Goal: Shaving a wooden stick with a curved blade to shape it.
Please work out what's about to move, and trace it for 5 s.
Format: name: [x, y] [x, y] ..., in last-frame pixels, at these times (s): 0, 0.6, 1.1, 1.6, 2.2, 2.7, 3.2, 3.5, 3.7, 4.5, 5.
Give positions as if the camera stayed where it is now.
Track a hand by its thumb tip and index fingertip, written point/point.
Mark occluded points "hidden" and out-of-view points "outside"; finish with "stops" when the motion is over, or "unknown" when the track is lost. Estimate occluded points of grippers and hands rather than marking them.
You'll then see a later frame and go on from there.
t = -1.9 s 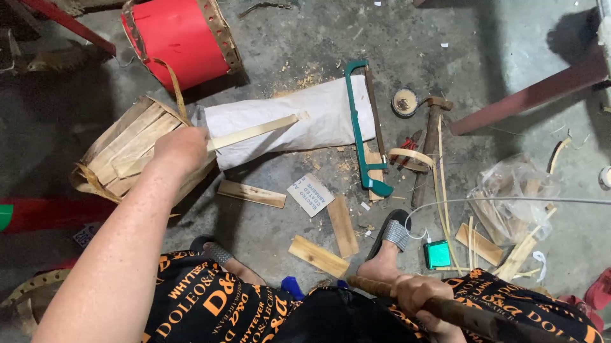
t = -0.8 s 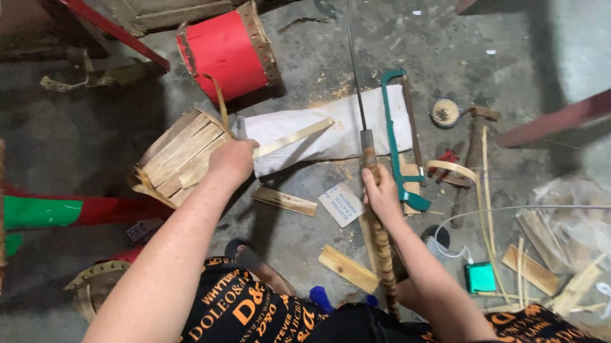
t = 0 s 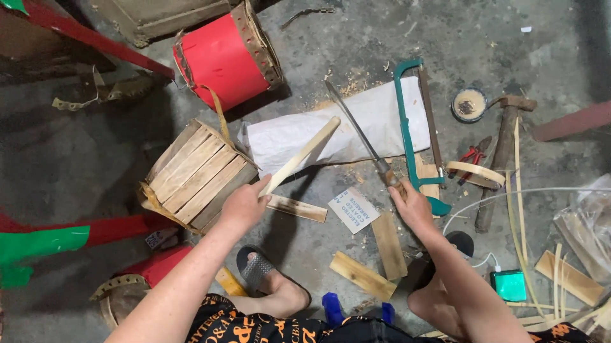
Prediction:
flat pale wooden stick: [283, 175] [276, 168] [271, 171] [260, 175] stops
curved billhook blade with long wooden handle: [386, 170] [380, 171] [383, 170] [376, 177] [377, 178] [385, 175] [375, 173] [376, 172] [375, 162] stops
left hand: [270, 198]/[272, 180] [269, 179]/[275, 162] [270, 183]/[276, 165] [253, 187]/[261, 168] [258, 182]/[266, 166] [258, 181]/[266, 167] [256, 184]/[265, 168] [254, 178]/[264, 163] [254, 181]/[263, 165] [257, 182]/[264, 165] [258, 185]/[266, 169]
right hand: [388, 189]/[395, 185] [386, 186]/[392, 184] [387, 184]/[397, 186] [381, 191]/[387, 191] [379, 191]/[386, 181] [387, 188]/[393, 176] [380, 182]/[383, 175] [380, 183]/[385, 173] [379, 178]/[385, 164] [373, 176]/[382, 165] [380, 175]/[385, 165]

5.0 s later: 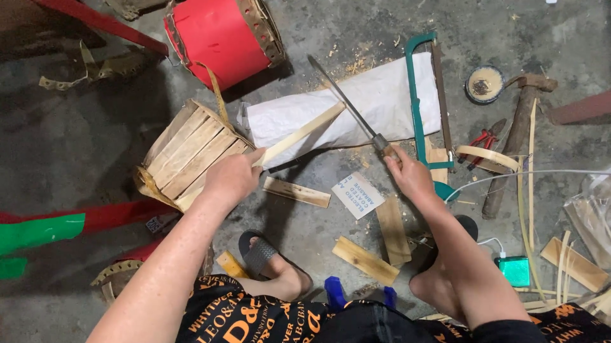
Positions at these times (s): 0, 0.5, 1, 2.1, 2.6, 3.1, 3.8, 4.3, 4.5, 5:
flat pale wooden stick: [263, 156] [267, 156] [266, 156] [263, 158] [266, 159] [265, 159] [289, 165] [309, 165] [310, 165] [319, 184]
curved billhook blade with long wooden handle: [381, 145] [380, 148] [383, 145] [383, 142] [379, 147] [380, 147] [391, 136] [381, 144] [380, 138] [382, 149]
left hand: [259, 170]/[267, 153] [262, 170]/[272, 150] [262, 169]/[272, 150] [258, 168]/[269, 151] [261, 169]/[273, 151] [258, 166]/[271, 151] [268, 190]/[272, 175] [288, 211]/[291, 187] [293, 212]/[294, 188] [310, 222]/[307, 188]
right hand: [386, 159]/[392, 148] [389, 157]/[387, 154] [385, 160]/[394, 151] [389, 156]/[391, 149] [381, 157]/[385, 158] [379, 163]/[387, 154] [392, 152]/[399, 146] [384, 159]/[390, 153] [383, 154]/[388, 144] [386, 162]/[392, 156]

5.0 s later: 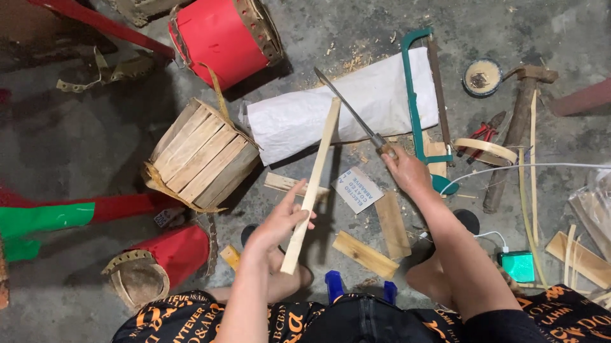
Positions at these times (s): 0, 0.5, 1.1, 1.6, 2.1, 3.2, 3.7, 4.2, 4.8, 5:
flat pale wooden stick: [315, 176] [281, 131] [277, 129] [278, 132] [275, 133] [277, 131] [278, 130] [276, 132] [256, 119] [265, 120]
left hand: [305, 213]/[303, 181] [281, 134]/[276, 133] [288, 132]/[277, 133] [285, 137]/[275, 135] [283, 138]/[274, 134] [284, 135]/[273, 134] [282, 134]/[272, 131] [283, 136]/[272, 132] [259, 126]/[253, 115] [275, 127]/[278, 118]
right hand: [382, 156]/[389, 150] [383, 156]/[390, 151] [383, 161]/[392, 156] [384, 166]/[394, 162] [372, 158]/[383, 154] [370, 151]/[382, 155] [366, 156]/[377, 161] [372, 153]/[384, 154] [382, 151]/[392, 145] [394, 156]/[403, 145]

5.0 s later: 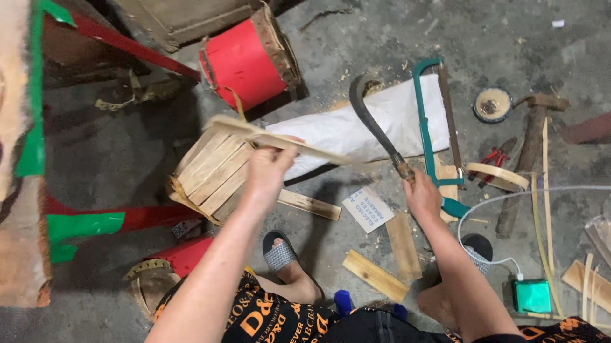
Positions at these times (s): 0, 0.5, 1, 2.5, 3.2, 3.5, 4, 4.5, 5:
flat pale wooden stick: [284, 144] [369, 186] [387, 185] [273, 141] [286, 150] [294, 150] [288, 158] stops
curved billhook blade with long wooden handle: [400, 163] [401, 177] [401, 177] [395, 162] [381, 157] [380, 176] [377, 184] [373, 185] [368, 189]
left hand: [294, 150]/[296, 142] [369, 191]/[371, 195] [374, 193]/[384, 181] [266, 135]/[273, 126] [278, 144]/[284, 140] [295, 151]/[300, 147] [291, 153]/[300, 150] stops
right hand: [404, 180]/[414, 170] [371, 189]/[381, 170] [406, 187]/[409, 170] [407, 195]/[418, 183] [385, 182]/[390, 170] [393, 199]/[400, 192] [381, 203]/[388, 184] [376, 204]/[382, 185] [371, 207]/[375, 187]

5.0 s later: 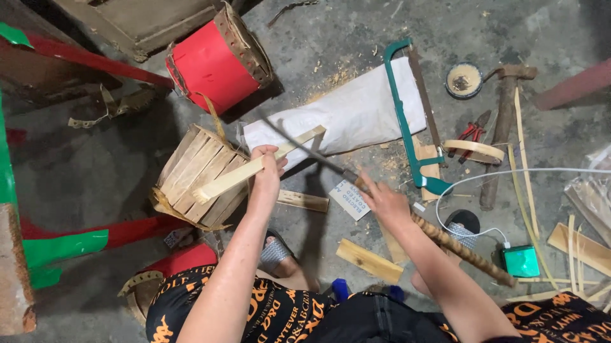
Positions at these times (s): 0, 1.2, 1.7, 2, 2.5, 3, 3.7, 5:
flat pale wooden stick: [265, 160] [272, 165] [274, 170] [279, 175] [280, 172] [242, 145] [227, 173] [315, 163]
curved billhook blade with long wooden handle: [353, 178] [355, 172] [361, 167] [353, 171] [368, 163] [374, 123] [398, 228] [418, 255]
left hand: [268, 153]/[275, 149] [274, 158]/[280, 155] [277, 160]/[284, 156] [285, 169]/[283, 150] [292, 167]/[288, 146] [197, 126]/[214, 124] [215, 129]/[214, 123] [313, 163]/[325, 155]
right hand: [359, 196]/[361, 176] [363, 190]/[365, 169] [367, 182]/[370, 163] [359, 188]/[362, 165] [372, 181]/[378, 162] [363, 165]/[385, 119] [412, 277]/[413, 224] [381, 193]/[379, 143]

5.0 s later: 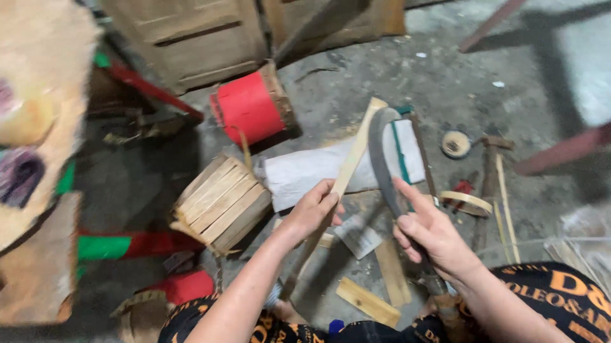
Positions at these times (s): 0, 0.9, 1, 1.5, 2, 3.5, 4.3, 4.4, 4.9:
flat pale wooden stick: [334, 195] [389, 183] [389, 186] [383, 185] [377, 194] [327, 207] [328, 215] stops
curved billhook blade with long wooden handle: [432, 278] [466, 265] [465, 262] [389, 292] [400, 300] [440, 275] [389, 319] [387, 319] [403, 301]
left hand: [333, 195]/[342, 189] [323, 218]/[329, 181] [307, 219]/[326, 191] [325, 219]/[317, 233] [319, 225]/[315, 231] [270, 239]/[284, 230] [285, 236]/[283, 241] [281, 242]/[280, 242] [282, 240]/[292, 233]
right hand: [399, 221]/[396, 180] [449, 193]/[435, 174] [444, 195]/[433, 173] [337, 267]/[344, 216] [343, 267]/[341, 215] [402, 217]/[408, 182] [329, 286]/[325, 249] [327, 289]/[323, 254] [356, 260]/[347, 236]

